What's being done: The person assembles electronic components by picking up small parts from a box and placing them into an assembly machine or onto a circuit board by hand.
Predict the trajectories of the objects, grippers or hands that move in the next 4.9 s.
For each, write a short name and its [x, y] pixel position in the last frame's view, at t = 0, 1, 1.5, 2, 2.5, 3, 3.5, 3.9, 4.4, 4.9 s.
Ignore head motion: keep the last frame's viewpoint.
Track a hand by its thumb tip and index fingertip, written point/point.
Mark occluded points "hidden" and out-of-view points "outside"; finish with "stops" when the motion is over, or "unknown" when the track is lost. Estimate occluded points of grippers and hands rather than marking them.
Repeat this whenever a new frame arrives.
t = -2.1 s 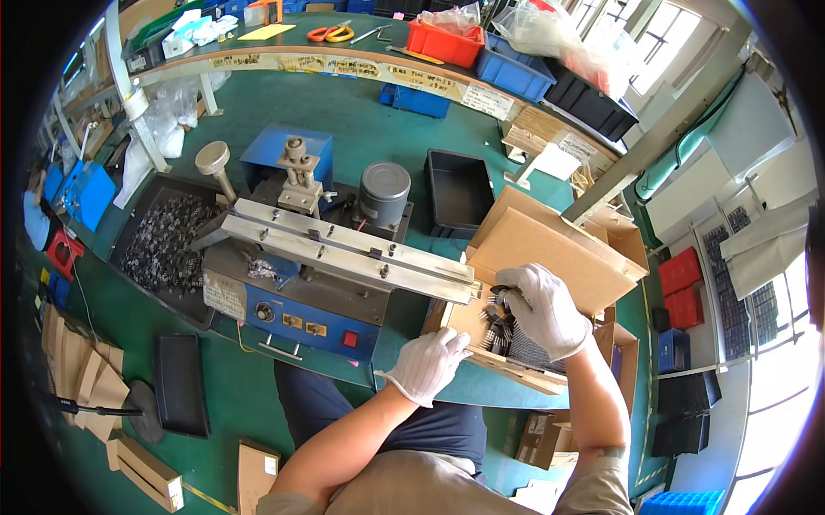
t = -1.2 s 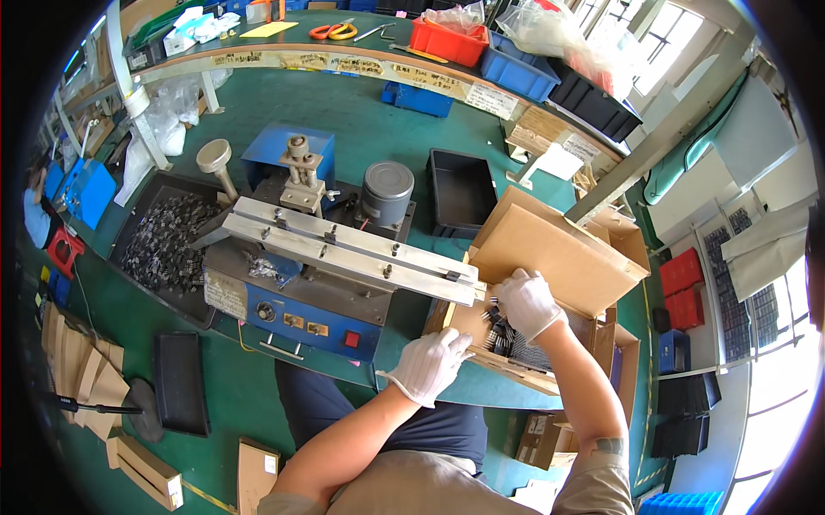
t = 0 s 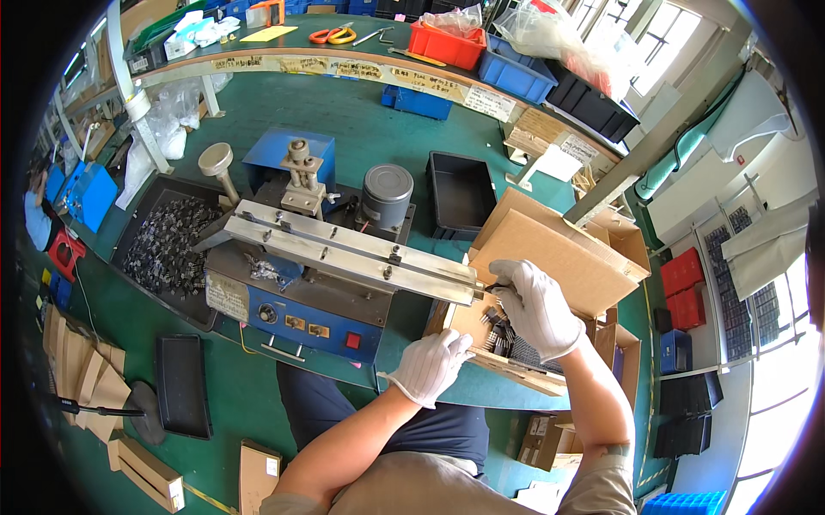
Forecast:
small black electronic component: [494, 286] [442, 276] hidden hidden hidden hidden hidden hidden hidden hidden
small black electronic component: hidden hidden [509, 293] [489, 283] [462, 281] hidden hidden hidden hidden hidden
small black electronic component: hidden hidden hidden hidden hidden hidden [509, 277] [469, 282] hidden hidden
right hand: [509, 292]/[497, 267] [480, 314]/[489, 311] [508, 298]/[503, 291] [502, 291]/[491, 269] [509, 268]/[511, 255] [477, 330]/[483, 318] [486, 283]/[491, 275] [469, 287]/[471, 277] [485, 284]/[489, 282] [481, 307]/[489, 291]

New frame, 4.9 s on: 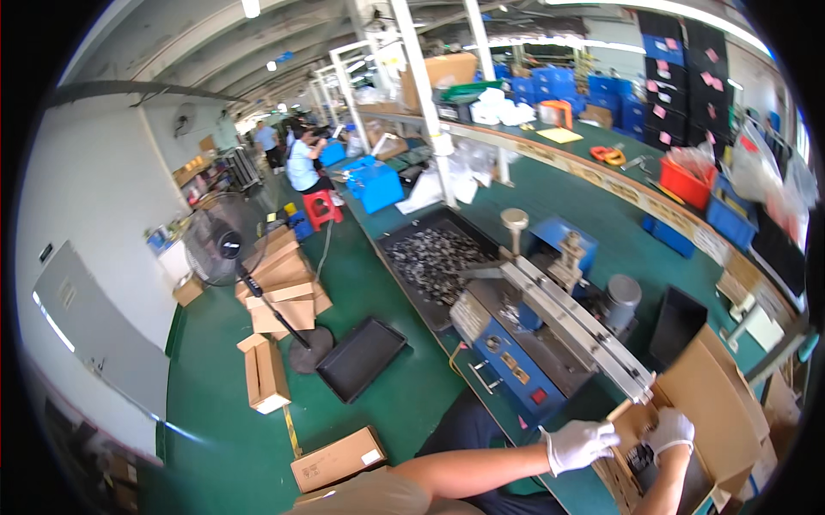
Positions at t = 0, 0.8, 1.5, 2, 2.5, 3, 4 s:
small black electronic component: hidden hidden hidden [655, 425] [662, 401] hidden hidden
right hand: [644, 437]/[658, 426] [663, 393]/[658, 390] [657, 397]/[669, 389] [660, 420]/[655, 428] [667, 408]/[663, 396] [674, 406]/[670, 401] [660, 412]/[662, 412]

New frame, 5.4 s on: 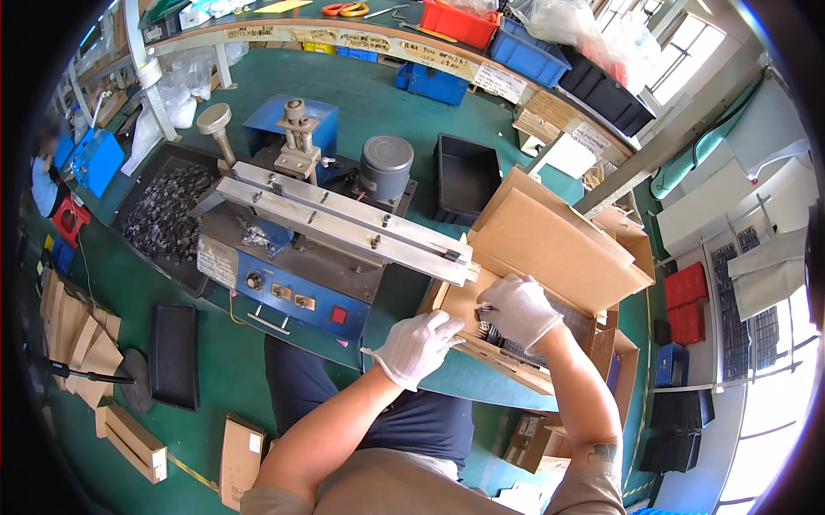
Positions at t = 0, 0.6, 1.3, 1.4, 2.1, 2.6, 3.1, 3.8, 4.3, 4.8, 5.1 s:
small black electronic component: hidden [487, 268] [464, 260] hidden hidden hidden hidden hidden hidden hidden hidden
small black electronic component: hidden hidden hidden [498, 310] [498, 273] [461, 259] hidden hidden hidden hidden hidden
right hand: [487, 307]/[488, 295] [496, 274]/[491, 266] [507, 297]/[499, 286] [504, 313]/[500, 306] [510, 279]/[500, 264] [494, 255]/[497, 224] [502, 314]/[501, 308] [507, 276]/[497, 264] [485, 276]/[479, 262] [475, 316]/[490, 311] [470, 311]/[473, 307]

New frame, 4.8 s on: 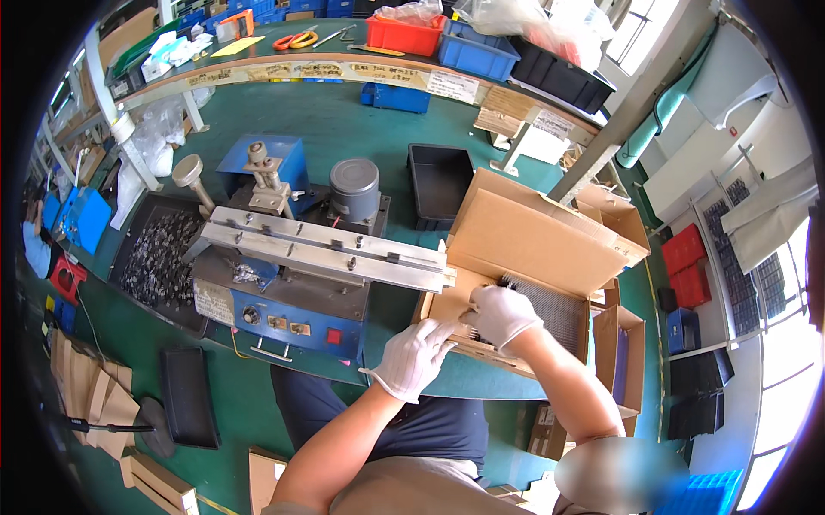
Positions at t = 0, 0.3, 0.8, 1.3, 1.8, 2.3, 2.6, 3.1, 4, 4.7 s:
small black electronic component: hidden [461, 311] [447, 273] [420, 266] hidden hidden hidden hidden hidden hidden
small black electronic component: hidden hidden hidden hidden hidden hidden hidden [472, 286] [461, 271] hidden
right hand: [466, 318]/[481, 310] [460, 314]/[462, 309] [464, 277]/[458, 269] [488, 291]/[491, 286] [473, 291]/[489, 285] [479, 275]/[470, 268] [452, 298]/[462, 293] [470, 276]/[479, 289] [472, 277]/[464, 267] [499, 300]/[499, 293]

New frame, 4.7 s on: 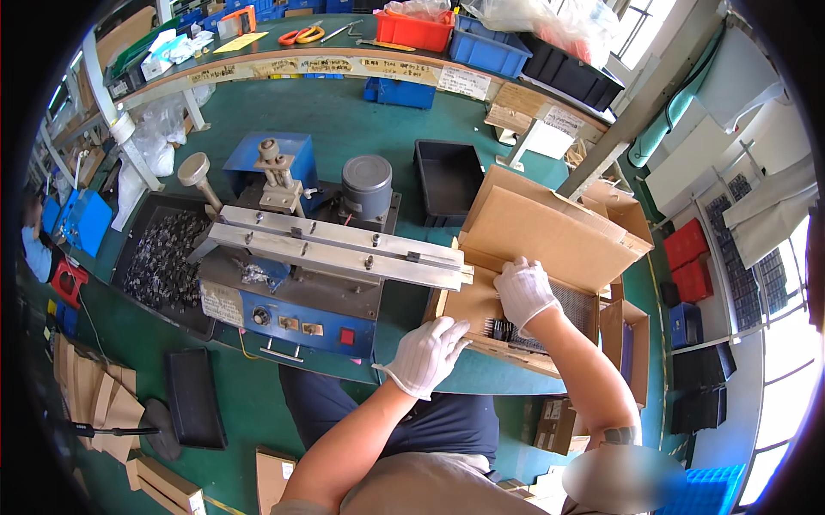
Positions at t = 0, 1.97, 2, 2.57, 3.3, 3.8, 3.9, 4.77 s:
small black electronic component: hidden [502, 288] [500, 287] [471, 270] [430, 257] hidden hidden hidden
small black electronic component: hidden hidden hidden hidden hidden [489, 269] [489, 268] [444, 260]
right hand: [510, 296]/[510, 289] [495, 292]/[483, 281] [495, 294]/[480, 285] [490, 280]/[470, 256] [479, 296]/[475, 281] [502, 272]/[484, 257] [506, 272]/[485, 257] [494, 257]/[488, 237]

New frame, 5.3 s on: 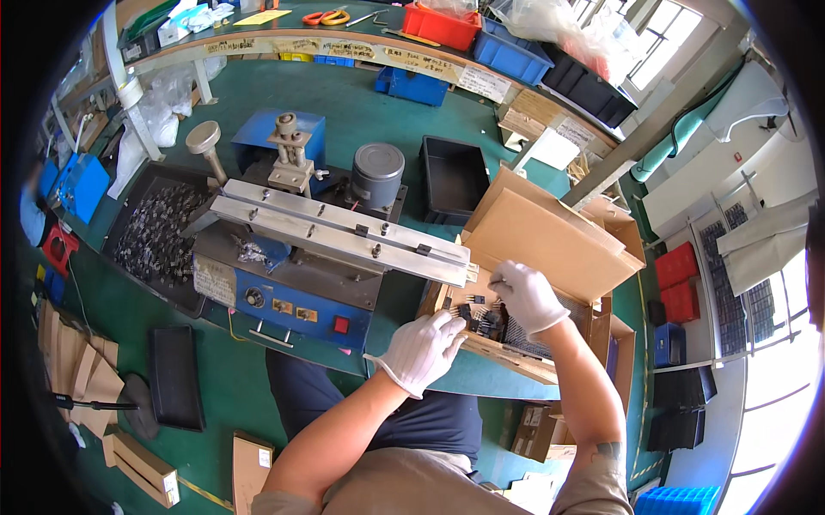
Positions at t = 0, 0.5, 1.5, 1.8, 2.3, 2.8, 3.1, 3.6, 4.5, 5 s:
small black electronic component: [496, 283] [485, 269] [441, 259] hidden hidden hidden hidden hidden hidden hidden
small black electronic component: hidden hidden hidden hidden [478, 268] [462, 276] hidden hidden hidden hidden
small black electronic component: hidden hidden hidden hidden hidden hidden hidden [469, 313] [464, 274] [425, 257]
right hand: [497, 289]/[494, 282] [498, 273]/[486, 260] [481, 291]/[480, 276] [483, 296]/[481, 289] [494, 277]/[480, 260] [481, 261]/[476, 242] [466, 315]/[467, 304] [478, 309]/[474, 303] [472, 273]/[472, 264] [447, 304]/[456, 297]

